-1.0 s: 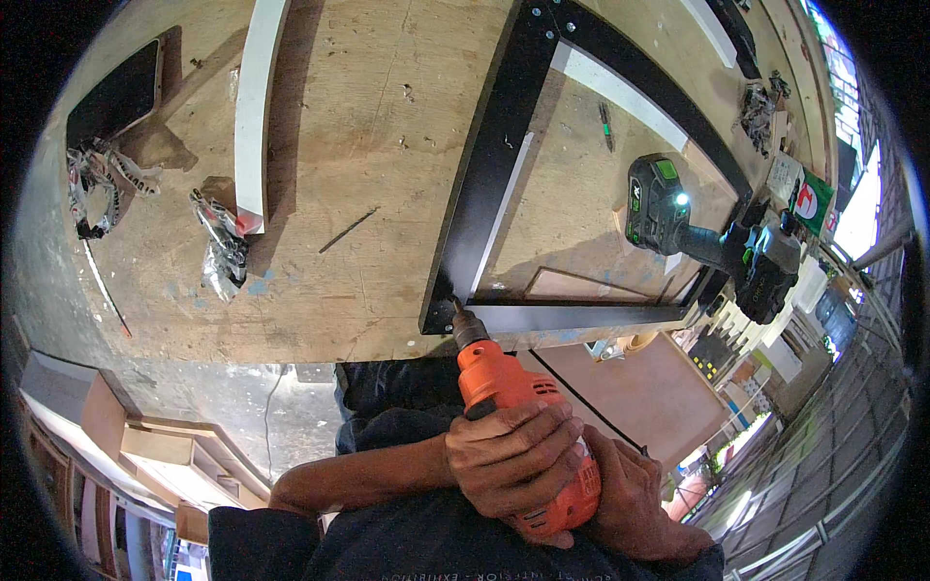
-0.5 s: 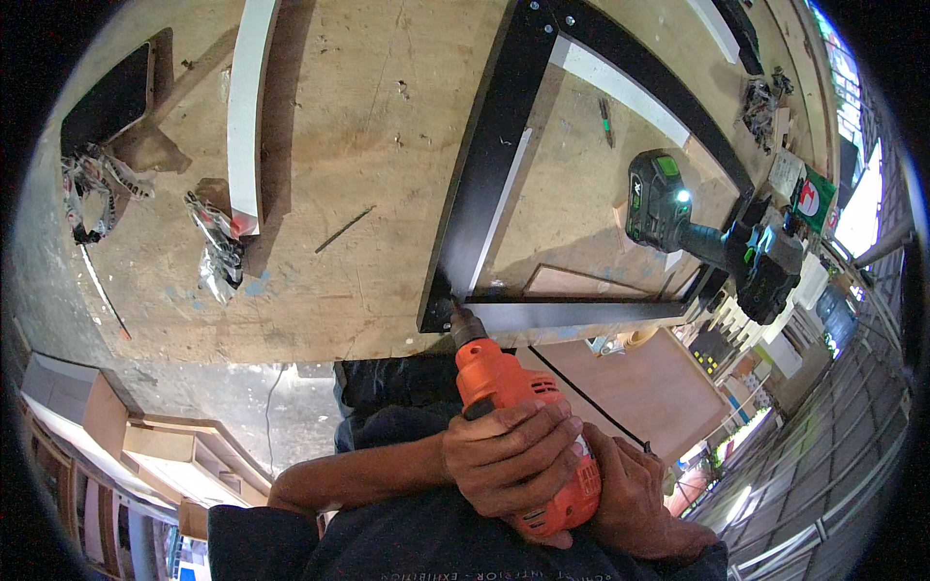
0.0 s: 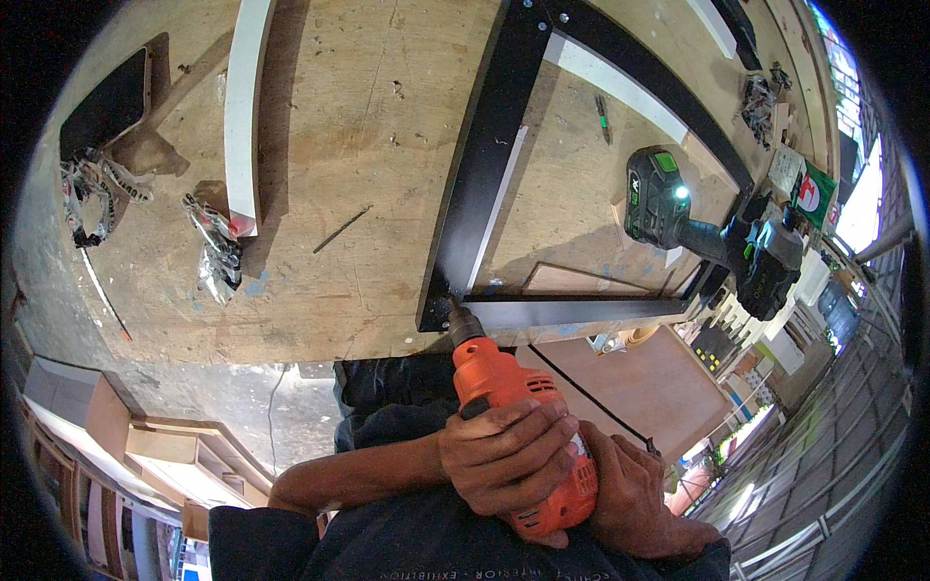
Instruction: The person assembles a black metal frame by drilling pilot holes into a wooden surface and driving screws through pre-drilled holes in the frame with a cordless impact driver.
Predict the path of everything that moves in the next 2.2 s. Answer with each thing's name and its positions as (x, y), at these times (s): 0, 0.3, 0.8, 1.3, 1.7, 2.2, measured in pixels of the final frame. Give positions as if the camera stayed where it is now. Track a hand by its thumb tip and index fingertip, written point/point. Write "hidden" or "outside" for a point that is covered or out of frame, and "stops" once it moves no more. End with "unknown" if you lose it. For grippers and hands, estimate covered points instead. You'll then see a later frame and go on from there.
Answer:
left hand: (557, 537)/(566, 448) (554, 538)/(564, 448) (569, 526)/(576, 440) (568, 525)/(567, 434) (579, 512)/(583, 429) (574, 522)/(577, 428)
right hand: (576, 482)/(582, 420) (577, 482)/(583, 420) (573, 473)/(582, 415) (570, 477)/(583, 411) (556, 478)/(579, 410) (567, 476)/(583, 407)

